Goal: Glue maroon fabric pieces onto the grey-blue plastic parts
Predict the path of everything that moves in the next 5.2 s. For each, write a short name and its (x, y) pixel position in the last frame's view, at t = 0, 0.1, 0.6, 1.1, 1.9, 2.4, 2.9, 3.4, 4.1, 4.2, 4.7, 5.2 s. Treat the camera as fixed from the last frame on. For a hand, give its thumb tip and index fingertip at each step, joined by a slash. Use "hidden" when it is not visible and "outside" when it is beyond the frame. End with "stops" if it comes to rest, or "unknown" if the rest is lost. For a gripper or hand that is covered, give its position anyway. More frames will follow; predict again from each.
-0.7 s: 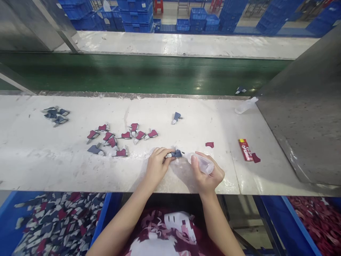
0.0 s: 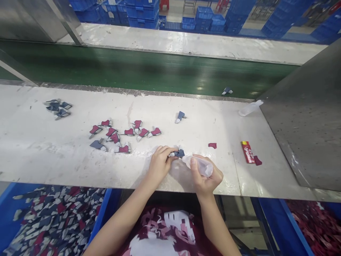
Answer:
translucent glue bottle: (201, 166) (200, 166) (202, 165) (199, 163) (223, 160) (238, 152) stops
grey-blue plastic part: (178, 153) (179, 153) (178, 152) (178, 153) (177, 154) (178, 153) (178, 153) (178, 153) (185, 157) (186, 158) (189, 161) (190, 163)
maroon fabric piece: hidden hidden hidden hidden (196, 161) (196, 161) (196, 160) (195, 160) (187, 163) (186, 162) (190, 162) (189, 165)
grey-blue plastic part: (227, 91) (227, 91) (227, 91) (227, 91) (227, 91) (166, 83) (186, 114) (186, 128) stops
left hand: (175, 155)/(179, 151) (175, 155)/(179, 151) (175, 156)/(179, 151) (175, 155)/(179, 152) (177, 159)/(178, 149) (168, 86)/(165, 80) (181, 115)/(185, 112) (176, 159)/(175, 149) (180, 161)/(181, 155) (180, 163)/(183, 156) (185, 168)/(186, 160) (187, 170)/(189, 162)
right hand: (192, 160)/(193, 157) (191, 159)/(192, 157) (192, 158)/(193, 156) (191, 156)/(191, 154) (217, 153)/(217, 151) (229, 151)/(247, 153) (201, 162)/(204, 155) (196, 162)/(195, 158) (193, 162)/(192, 162) (193, 162)/(191, 162) (198, 162)/(198, 162) (198, 164)/(198, 164)

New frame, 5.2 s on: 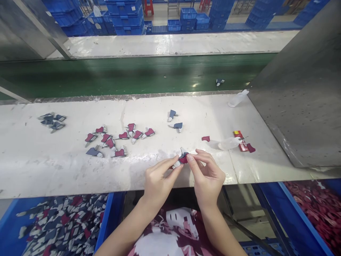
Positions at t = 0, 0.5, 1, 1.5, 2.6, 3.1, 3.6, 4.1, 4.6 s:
grey-blue plastic part: (182, 158) (184, 160) (184, 156) (183, 157) (179, 150) (194, 144) (213, 146) (204, 153) (192, 155)
maroon fabric piece: (183, 160) (184, 162) (185, 160) hidden hidden (193, 148) (212, 147) (202, 154) (194, 155)
grey-blue plastic part: (220, 82) (220, 82) (220, 82) (220, 82) (220, 82) (143, 81) (155, 90) (174, 132) (174, 132)
left hand: (180, 165)/(181, 157) (186, 169)/(182, 158) (182, 161)/(181, 154) (182, 163)/(181, 154) (178, 155)/(178, 150) (147, 87)/(142, 85) (151, 95)/(152, 91) (182, 146)/(184, 138) (186, 164)/(192, 155)
right hand: (189, 158)/(190, 158) (190, 160)/(191, 161) (188, 158)/(185, 148) (188, 160)/(185, 147) (179, 152)/(178, 146) (199, 144)/(198, 147) (228, 151)/(215, 133) (216, 154)/(204, 143) (192, 156)/(191, 144)

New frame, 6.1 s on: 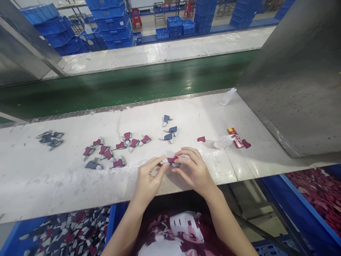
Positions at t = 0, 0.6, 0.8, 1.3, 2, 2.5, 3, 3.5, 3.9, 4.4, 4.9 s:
translucent glue bottle: (224, 142) (224, 142) (221, 145) (206, 166) (199, 163) (200, 163) (204, 165) (203, 165) (196, 165) stops
grey-blue plastic part: (172, 161) (133, 152) stops
maroon fabric piece: (173, 159) (133, 152) stops
grey-blue plastic part: (168, 137) (169, 138) (173, 144) (176, 163) (176, 160) stops
left hand: (165, 163)/(167, 159) (164, 143)/(168, 134) (168, 146)/(172, 140) (174, 167)/(173, 162) (173, 164)/(173, 161) (173, 164)/(173, 161) (175, 164)/(173, 161) stops
right hand: (176, 167)/(175, 161) (209, 150)/(211, 144) (208, 151)/(216, 140) (195, 162)/(198, 157) (191, 158)/(192, 156) (191, 158)/(192, 156) (196, 159)/(196, 158) (196, 160)/(195, 159) (189, 160)/(188, 159) stops

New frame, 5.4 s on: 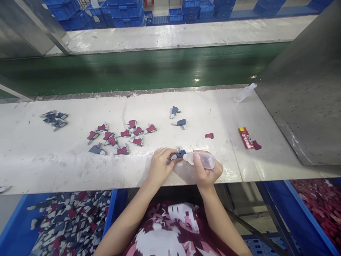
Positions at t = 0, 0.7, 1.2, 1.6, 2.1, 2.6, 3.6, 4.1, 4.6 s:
translucent glue bottle: (202, 160) (237, 139) stops
grey-blue plastic part: (180, 154) (179, 153) (177, 152) (173, 151) (179, 151) (180, 153) (180, 155) (182, 155) (185, 157)
maroon fabric piece: (209, 135) (209, 135) (208, 137) (205, 142) (202, 179) (190, 159) (180, 158) (182, 159) hidden
left hand: (179, 158)/(178, 154) (177, 156)/(176, 153) (176, 155)/(174, 152) (173, 153)/(171, 150) (177, 154)/(174, 152) (178, 157)/(175, 153) (180, 161)/(177, 154) (181, 159)/(179, 155) (185, 165)/(183, 158)
right hand: (194, 154)/(193, 154) (229, 138)/(252, 139) (208, 136)/(204, 135) (205, 143)/(202, 138) (214, 184)/(202, 178) (194, 160)/(192, 155) (185, 158)/(185, 156) (189, 159)/(187, 158) (190, 161)/(192, 160)

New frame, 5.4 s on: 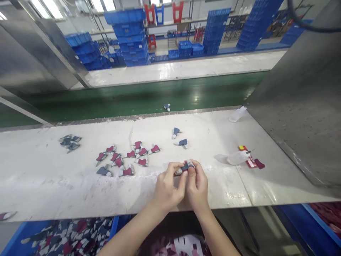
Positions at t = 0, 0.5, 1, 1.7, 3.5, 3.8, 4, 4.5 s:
grey-blue plastic part: (186, 167) (203, 158) (207, 160) (195, 171) (128, 162) (129, 161) stops
maroon fabric piece: hidden (202, 160) (206, 162) (195, 172) (128, 161) stops
grey-blue plastic part: (167, 107) (157, 106) (177, 124) (182, 153) stops
left hand: (185, 174)/(186, 167) (162, 108)/(157, 104) (171, 125)/(173, 123) (198, 175)/(194, 165) (135, 160)/(129, 157) (158, 157)/(151, 149) (199, 171)/(196, 162) (177, 166)/(179, 157)
right hand: (189, 165)/(184, 163) (210, 156)/(202, 157) (213, 159)/(205, 163) (201, 176)/(199, 170) unknown

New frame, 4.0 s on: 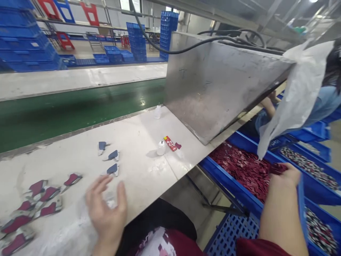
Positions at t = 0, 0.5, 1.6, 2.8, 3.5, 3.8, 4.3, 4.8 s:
translucent glue bottle: (161, 148) (161, 148) (163, 149) (130, 189) (138, 188) (139, 187) (133, 188) (131, 187)
grey-blue plastic part: (112, 169) (112, 169) (104, 205) (111, 194) stops
left hand: (121, 185)/(112, 179) (103, 191)/(104, 180) (104, 206)/(107, 200) (110, 200)/(110, 194) (112, 199)/(111, 194) (112, 199)/(111, 193) (108, 200)/(111, 193) (109, 200)/(112, 192)

